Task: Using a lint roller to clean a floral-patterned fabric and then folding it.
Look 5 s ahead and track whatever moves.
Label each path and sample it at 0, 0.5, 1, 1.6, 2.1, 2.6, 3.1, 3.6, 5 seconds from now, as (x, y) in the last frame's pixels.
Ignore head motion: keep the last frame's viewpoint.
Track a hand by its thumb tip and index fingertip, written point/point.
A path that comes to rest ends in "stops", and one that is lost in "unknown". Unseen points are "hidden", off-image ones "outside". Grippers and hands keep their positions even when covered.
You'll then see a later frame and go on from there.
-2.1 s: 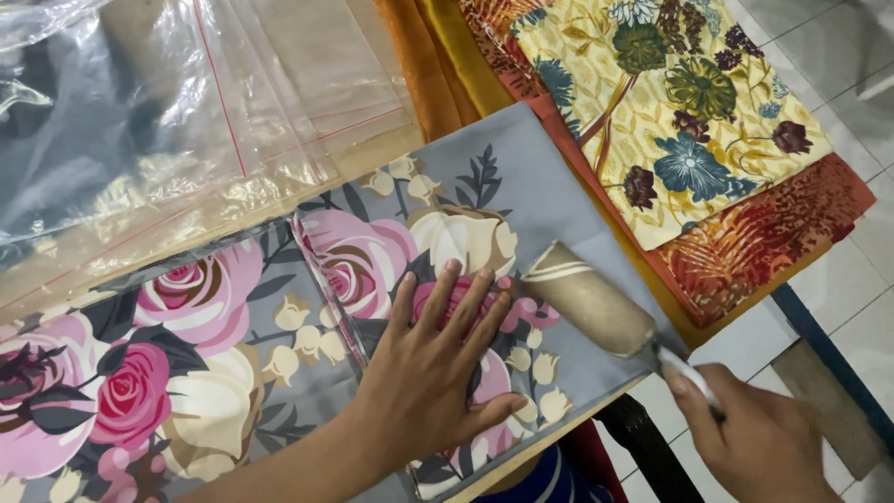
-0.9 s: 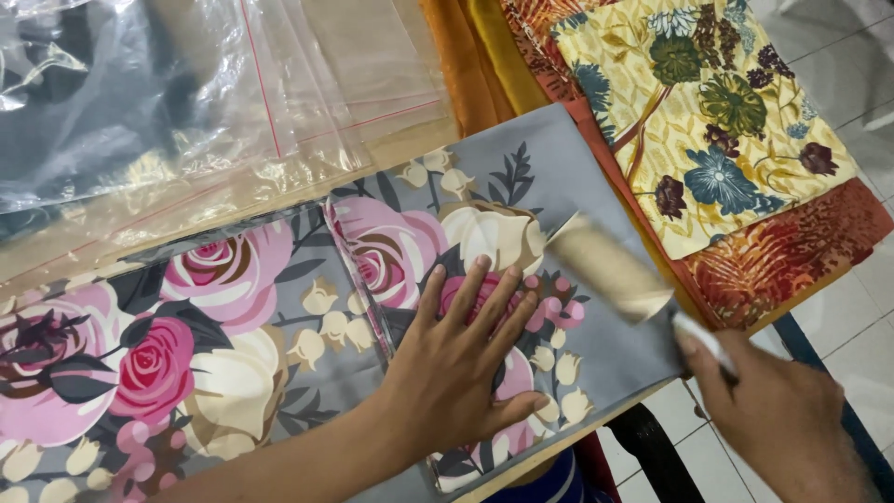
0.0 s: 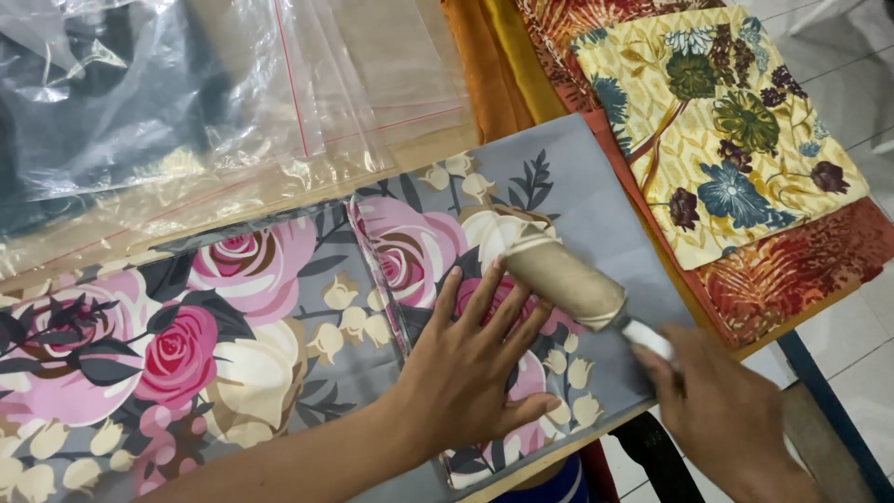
lint roller with white handle: (590, 298) (622, 242) (627, 208) (593, 212) (596, 205) (659, 172) (647, 194) (626, 266) (704, 386)
left hand: (557, 397)/(546, 297) (556, 399)/(548, 295) (558, 402)/(548, 297) (515, 287)/(469, 193) (513, 289)/(466, 197) (511, 289)/(462, 201) (537, 173)/(562, 126) (535, 181)/(554, 138) (576, 203)/(559, 143)
right hand: (652, 362)/(666, 339) (672, 312)/(687, 296) (675, 263)/(685, 252) (645, 256)/(659, 261) (649, 258)/(661, 256) (708, 218)/(715, 236) (704, 204)/(709, 243) (691, 254)/(695, 266) (759, 351)/(763, 370)

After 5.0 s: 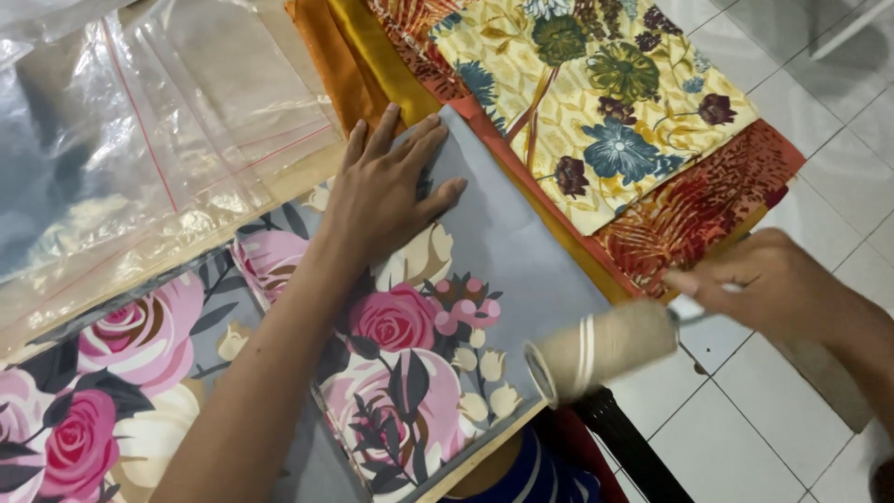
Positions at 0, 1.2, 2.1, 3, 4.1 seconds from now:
lint roller with white handle: (640, 337) (554, 373) (521, 469) (513, 314) (385, 231)
left hand: (464, 185)/(440, 127) (454, 185)/(433, 125) (453, 185)/(428, 122) (302, 364)/(298, 340) (318, 404)/(287, 351)
right hand: (683, 291)/(694, 308) (605, 341)/(634, 348) (574, 453)/(591, 403) (574, 276)/(587, 292) (457, 237)/(434, 215)

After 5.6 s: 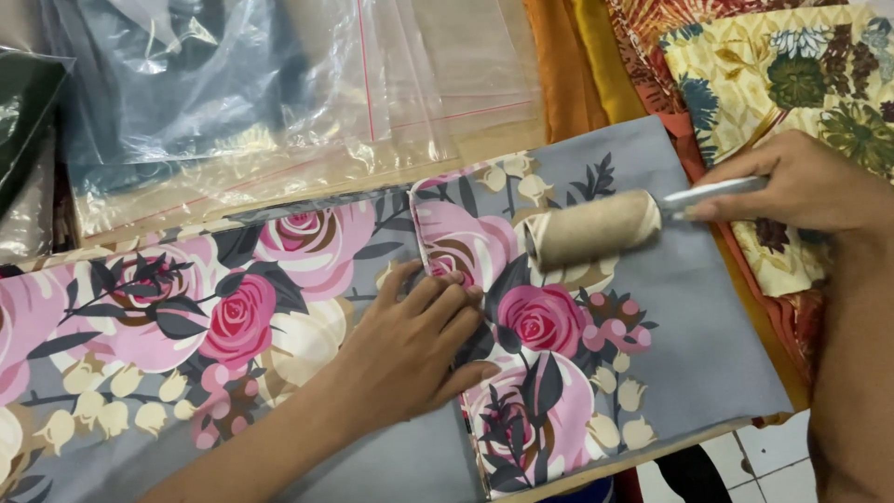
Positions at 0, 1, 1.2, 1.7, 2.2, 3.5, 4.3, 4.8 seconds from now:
lint roller with white handle: (629, 219) (617, 132) (647, 193) (649, 158) (649, 150) (690, 124) (748, 138) (717, 252)
left hand: (499, 366)/(475, 314) (601, 409)/(630, 345) (602, 408)/(630, 344) (600, 408)/(631, 345) (597, 408)/(631, 345) (601, 411)/(633, 345) (601, 420)/(635, 343) (567, 299)/(547, 212)
right hand: (708, 219)/(699, 203) (684, 158)/(690, 151) (725, 201)/(716, 183) (724, 176)/(725, 177) (723, 165)/(718, 170) (755, 145)/(755, 152) (842, 134)/(819, 173) (795, 232)/(804, 271)

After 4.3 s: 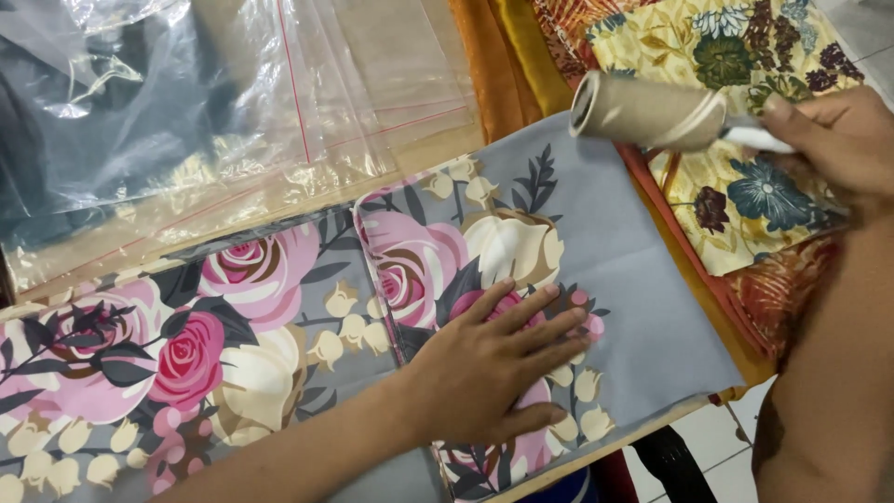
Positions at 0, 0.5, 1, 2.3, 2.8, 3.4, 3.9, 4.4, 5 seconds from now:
lint roller with white handle: (687, 119) (673, 232) (712, 369) (728, 327) (704, 372) (708, 471) (620, 345) (577, 337) (568, 200)
left hand: (562, 414)/(589, 334) (522, 296)/(494, 211) (522, 301)/(495, 214) (520, 298)/(496, 214) (536, 312)/(543, 242) (534, 313)/(543, 259) outside/(634, 463) outside/(630, 469) (574, 498)/(627, 478)
right hand: (772, 108)/(757, 148) (742, 207)/(755, 243) (772, 335)/(815, 375) (826, 304)/(832, 344) (794, 340)/(796, 401) (778, 398)/(795, 433) (706, 346)/(725, 366) (644, 348)/(673, 341) (623, 218)/(677, 222)

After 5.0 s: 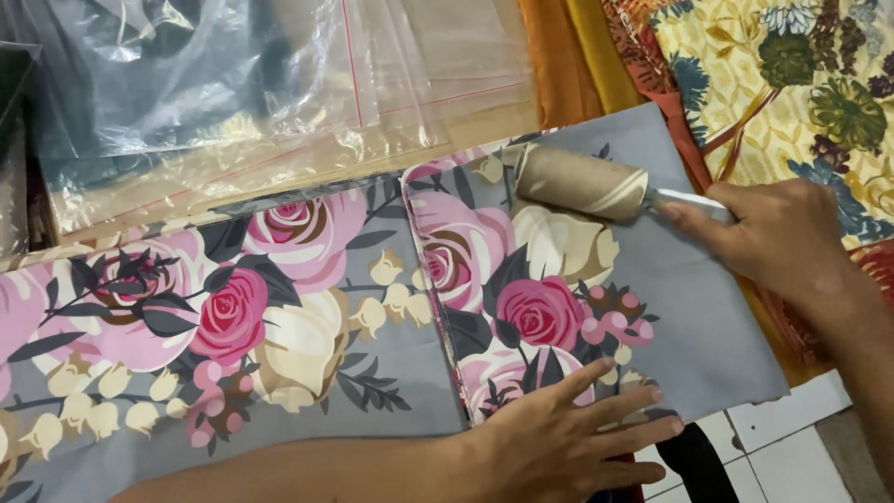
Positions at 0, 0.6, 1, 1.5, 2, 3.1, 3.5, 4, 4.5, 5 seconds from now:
lint roller with white handle: (615, 191) (598, 238) (544, 184) (549, 244) (495, 173) (487, 329) (536, 383) (557, 446) (623, 341) (728, 282)
left hand: (605, 485)/(659, 470) (598, 482)/(647, 469) (600, 479)/(641, 468) (604, 463)/(635, 453) (590, 463)/(624, 461) (432, 153)/(436, 138) (448, 208)/(451, 156) (446, 203)/(441, 168) stops
right hand: (671, 213)/(726, 222) (670, 252)/(687, 237) (609, 187)/(633, 171) (634, 249)/(617, 224) (570, 189)/(577, 165) (578, 353)/(556, 316) (635, 404)/(608, 356) (660, 469)/(624, 419) (710, 403)/(695, 350) (820, 352)/(795, 314)

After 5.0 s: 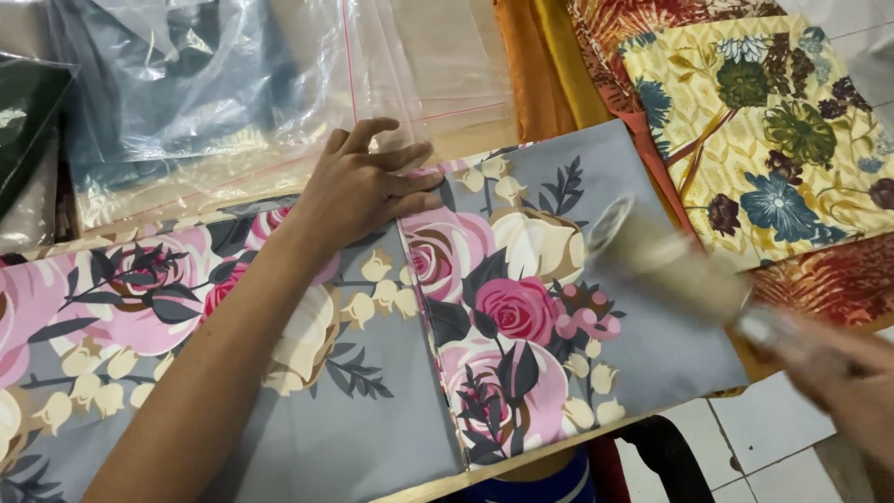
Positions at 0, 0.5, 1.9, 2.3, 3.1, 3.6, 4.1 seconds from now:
lint roller with white handle: (703, 285) (763, 158) (770, 170) stops
grey fabric with pink roses: (383, 295) (383, 295) (386, 306) (388, 306) (415, 287) (400, 317) (430, 291)
left hand: (435, 207)/(430, 180) (529, 264)/(539, 205) (632, 154)/(638, 155) (622, 112)/(627, 117) (673, 60)/(664, 62) (587, 55)/(581, 54) (400, 77)/(393, 72)
right hand: (790, 349)/(767, 315) (780, 247)/(809, 216) (719, 401)/(746, 414) (726, 397)/(725, 411) (831, 372)/(810, 391) outside/(838, 422) unknown

